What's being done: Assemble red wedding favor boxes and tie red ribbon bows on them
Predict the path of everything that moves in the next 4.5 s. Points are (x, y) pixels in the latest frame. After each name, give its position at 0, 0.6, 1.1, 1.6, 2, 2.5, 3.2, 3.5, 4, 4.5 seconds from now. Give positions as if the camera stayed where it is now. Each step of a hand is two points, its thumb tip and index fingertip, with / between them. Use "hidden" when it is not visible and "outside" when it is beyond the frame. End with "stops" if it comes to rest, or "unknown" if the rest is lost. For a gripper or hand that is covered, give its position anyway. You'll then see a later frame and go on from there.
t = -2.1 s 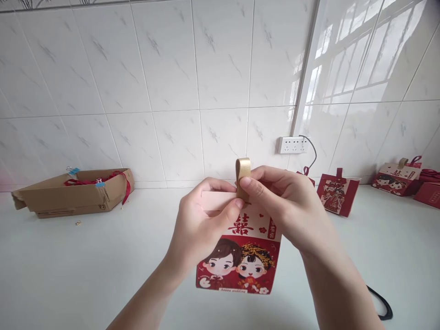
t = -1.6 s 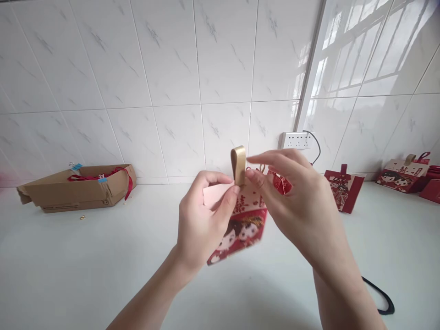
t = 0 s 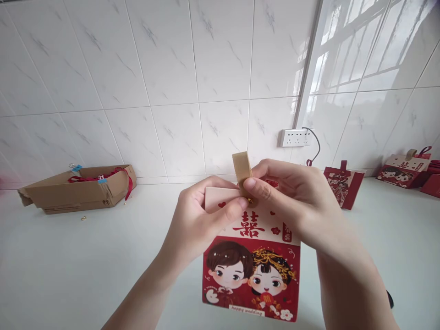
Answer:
cartoon couple favor box with gold loop: (252, 254) (256, 267) (257, 266) (256, 267) (253, 260) (252, 261) (249, 257) (251, 258) (238, 272) (239, 275)
left hand: (246, 199)/(237, 195) (245, 193)/(246, 208) (247, 194)/(249, 211) (247, 195)/(248, 210) (254, 204)/(240, 197) (255, 206)/(241, 198) (257, 203)/(244, 196) (259, 206)/(250, 196) (252, 217)/(251, 219) (248, 212)/(239, 227)
right hand: (243, 180)/(248, 200) (241, 178)/(254, 205) (246, 175)/(254, 204) (246, 175)/(263, 209) (245, 172)/(258, 204) (247, 169)/(264, 206) (245, 168)/(259, 202) (243, 170)/(256, 202) (238, 187)/(241, 196) (246, 197)/(246, 194)

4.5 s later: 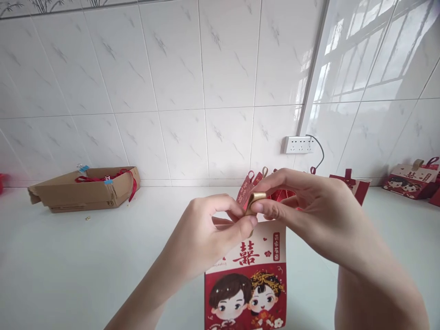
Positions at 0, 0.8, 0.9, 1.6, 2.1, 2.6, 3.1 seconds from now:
cartoon couple favor box with gold loop: (246, 280) (257, 309) (259, 308) (248, 282) (243, 262) (253, 261) (244, 245)
left hand: (255, 218)/(246, 232) (259, 247)/(284, 262) (264, 245)/(281, 266) (256, 207)/(245, 218) (245, 207)/(239, 220) (259, 219)/(240, 232) (247, 206)/(236, 221)
right hand: (254, 203)/(253, 200) (260, 239)/(268, 233) (257, 238)/(268, 236) (250, 197)/(246, 193) (253, 200)/(249, 207) (252, 190)/(247, 195) (251, 190)/(249, 181)

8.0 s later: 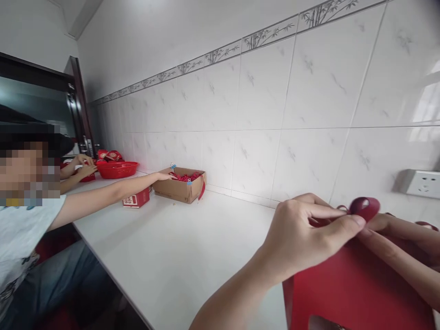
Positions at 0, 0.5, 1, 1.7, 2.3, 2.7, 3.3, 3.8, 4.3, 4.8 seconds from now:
plain red favor box with window: (357, 289) (358, 282) (359, 281) (400, 306) (396, 300) (405, 298) (416, 314) (413, 315) (431, 329) outside
left hand: (362, 218)/(374, 228) (357, 212)/(359, 242) (346, 210)/(345, 237) (371, 235)/(368, 247) (374, 236)/(376, 251) (379, 239)/(381, 255) (376, 247)/(371, 259) (395, 252)/(375, 253) (383, 227)/(387, 264) outside

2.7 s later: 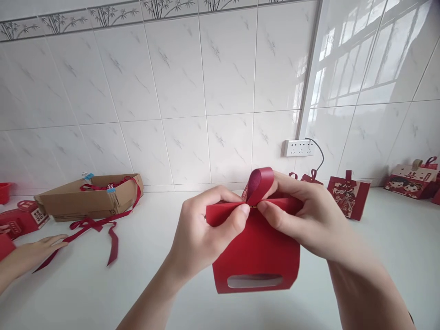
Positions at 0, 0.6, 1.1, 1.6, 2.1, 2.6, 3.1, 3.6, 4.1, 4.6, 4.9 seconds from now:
plain red favor box with window: (255, 247) (257, 259) (257, 260) (262, 267) (270, 294) (279, 299) (256, 283) (269, 283) (259, 296) (256, 297) (259, 299)
left hand: (244, 206)/(245, 219) (245, 213)/(242, 225) (254, 213)/(246, 218) (242, 197)/(253, 223) (272, 252)/(288, 258) (272, 258)/(258, 252) (264, 223)/(255, 226) (265, 227)/(263, 243) (266, 232)/(266, 251) (266, 240)/(267, 249) (264, 240)/(276, 253)
right hand: (256, 205)/(261, 213) (259, 195)/(259, 212) (255, 193)/(257, 206) (255, 193)/(259, 205) (271, 233)/(270, 243) (266, 226)/(267, 240) (261, 208)/(262, 211) (257, 212)/(256, 226) (261, 222)/(260, 223) (262, 227)/(266, 234) (259, 234)/(261, 238)

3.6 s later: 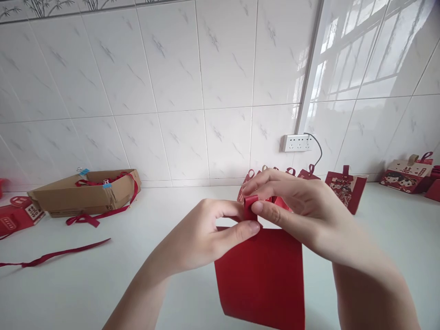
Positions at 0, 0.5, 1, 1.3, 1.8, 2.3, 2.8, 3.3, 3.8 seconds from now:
plain red favor box with window: (263, 277) (252, 290) (248, 291) (251, 294) (249, 290) (249, 292) (250, 297) (257, 292) (258, 294)
left hand: (259, 221)/(258, 237) (261, 226)/(260, 245) (260, 234)/(261, 243) (257, 234)/(270, 247) (253, 218)/(262, 231) (259, 242)/(264, 247) (248, 257)/(276, 257) (246, 249)/(278, 260) (259, 238)/(260, 258)
right hand: (252, 206)/(250, 220) (255, 216)/(254, 217) (256, 221)/(260, 228) (252, 228)/(255, 232) (252, 229)/(252, 231) (253, 220)/(256, 220) (249, 221)/(260, 226) (251, 218)/(257, 222) (253, 205)/(262, 212)

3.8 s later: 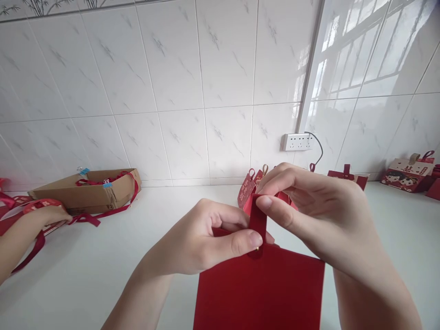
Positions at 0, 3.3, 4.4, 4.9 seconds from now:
left hand: (260, 237)/(261, 257) (257, 214)/(251, 225) (14, 190)/(20, 192) unknown
right hand: (255, 204)/(264, 211) outside (240, 215)/(240, 215) (243, 201)/(254, 201)

